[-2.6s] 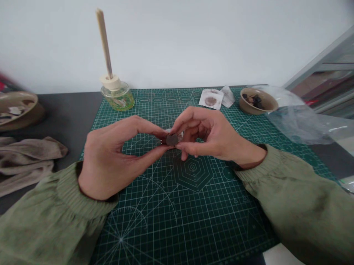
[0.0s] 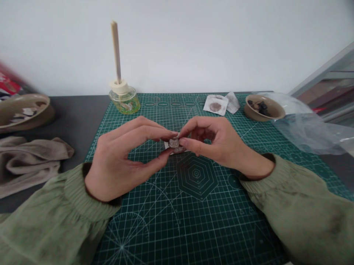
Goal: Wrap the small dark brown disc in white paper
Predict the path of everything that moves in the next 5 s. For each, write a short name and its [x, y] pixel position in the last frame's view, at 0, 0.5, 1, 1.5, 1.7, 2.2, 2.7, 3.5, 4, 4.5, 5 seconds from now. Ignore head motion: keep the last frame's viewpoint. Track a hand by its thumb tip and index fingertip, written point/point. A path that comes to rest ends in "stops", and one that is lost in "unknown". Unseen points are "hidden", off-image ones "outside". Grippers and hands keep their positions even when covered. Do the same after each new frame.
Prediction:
small dark brown disc: [174, 143] [176, 144] [177, 145] [178, 145] [178, 146] [177, 144] [178, 143] [178, 142] [182, 144] [176, 147] [177, 142]
left hand: [171, 144]/[179, 141] [172, 147]/[182, 144] [174, 146]/[175, 144] [175, 145]/[174, 143] [173, 144]/[174, 145] [170, 152]/[175, 144] stops
right hand: [169, 152]/[176, 143] [167, 159]/[170, 147] [174, 153]/[172, 151] [175, 155]/[173, 150] [173, 160]/[173, 148] [174, 146]/[178, 136] [178, 146]/[178, 141] [175, 147]/[177, 144] [176, 147]/[178, 145] stops

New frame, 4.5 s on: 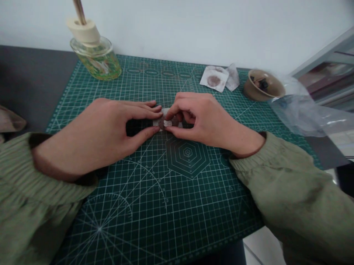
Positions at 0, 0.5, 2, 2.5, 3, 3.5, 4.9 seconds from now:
small dark brown disc: [168, 124] [169, 118] [167, 112] [168, 113] [169, 114] [170, 116] [170, 117]
left hand: [161, 128]/[171, 120] [161, 128]/[171, 119] [162, 115]/[162, 113] [169, 118]/[162, 114] [167, 115]/[165, 113] [174, 125]/[169, 113] [170, 129]/[167, 113]
right hand: [168, 126]/[169, 124] [170, 124]/[171, 122] [166, 139]/[168, 107] [167, 144]/[174, 105] [166, 144]/[173, 108] [165, 145]/[174, 110] [164, 147]/[177, 108]

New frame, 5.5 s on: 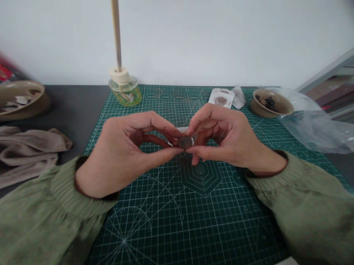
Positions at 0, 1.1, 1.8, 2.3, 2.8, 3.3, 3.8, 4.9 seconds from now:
small dark brown disc: [185, 143] [185, 142] [185, 142] [185, 137] [183, 138] [183, 138] [180, 138] [185, 137]
left hand: [184, 148]/[182, 139] [188, 149]/[182, 138] [187, 149]/[181, 140] [170, 146]/[177, 137] [173, 148]/[179, 142] [173, 148]/[176, 140] [174, 146]/[176, 138] [182, 139]/[181, 136]
right hand: [182, 164]/[192, 136] [181, 167]/[191, 135] [184, 168]/[189, 136] [185, 142]/[178, 138] [182, 141]/[182, 139] [183, 142]/[183, 139] [183, 142]/[183, 140] [185, 166]/[185, 132]

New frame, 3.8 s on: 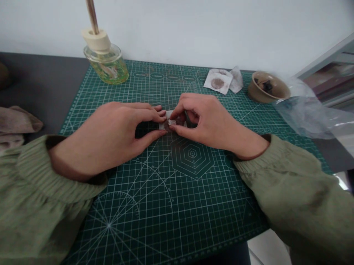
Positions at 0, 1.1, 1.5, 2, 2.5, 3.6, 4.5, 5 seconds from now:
small dark brown disc: [172, 122] [175, 114] [176, 116] [176, 116] [175, 117] [176, 117] [176, 107] [175, 121]
left hand: [165, 130]/[168, 122] [172, 117]/[171, 113] [169, 120]/[175, 114] [169, 117]/[184, 115] [168, 121]/[181, 114] [170, 121]/[183, 114] [171, 116]/[171, 103] [166, 131]/[171, 124]
right hand: [175, 126]/[175, 125] [174, 147]/[175, 108] [182, 155]/[179, 108] [183, 157]/[180, 108] [179, 157]/[176, 106] [179, 154]/[177, 108] [168, 129]/[178, 105] [175, 124]/[174, 121]

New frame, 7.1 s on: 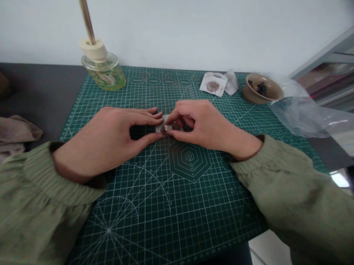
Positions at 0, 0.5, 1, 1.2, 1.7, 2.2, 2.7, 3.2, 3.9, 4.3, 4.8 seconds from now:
small dark brown disc: [168, 127] [175, 109] [173, 122] [173, 125] [175, 126] [174, 127] [174, 126] [175, 126] [175, 125] [176, 124] [172, 120]
left hand: [168, 135]/[172, 124] [172, 127]/[169, 106] [165, 122]/[166, 117] [163, 125]/[165, 120] [163, 126]/[169, 123] [164, 128]/[168, 124] [163, 125]/[166, 122] [167, 128]/[169, 122] [170, 126]/[171, 119] [169, 126]/[169, 122] [163, 122]/[163, 116]
right hand: [170, 130]/[173, 129] [170, 127]/[176, 110] [173, 156]/[173, 114] [174, 161]/[173, 112] [172, 128]/[176, 116] [176, 146]/[176, 116] [171, 158]/[174, 116] [171, 157]/[174, 116] [170, 156]/[178, 113] [171, 156]/[179, 113] [169, 148]/[175, 112]

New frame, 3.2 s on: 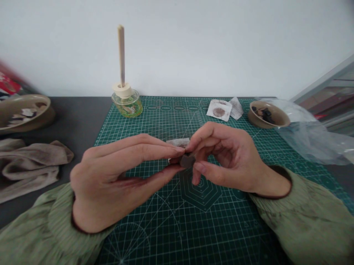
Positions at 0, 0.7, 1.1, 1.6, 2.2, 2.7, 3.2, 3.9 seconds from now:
small dark brown disc: [188, 161] [188, 161] [188, 161] [185, 156] [180, 150] [177, 149] [180, 150] [184, 151]
left hand: [180, 162]/[182, 157] [183, 161]/[184, 155] [183, 162]/[182, 157] [177, 157]/[178, 154] [175, 155]/[178, 147] [174, 152]/[185, 147] [173, 152]/[184, 151] [172, 153]/[187, 152]
right hand: [185, 191]/[187, 154] [183, 189]/[190, 153] [185, 190]/[192, 153] [182, 180]/[189, 151] [177, 172]/[185, 148] [180, 155]/[186, 145] [178, 168]/[185, 143] [173, 167]/[178, 145]

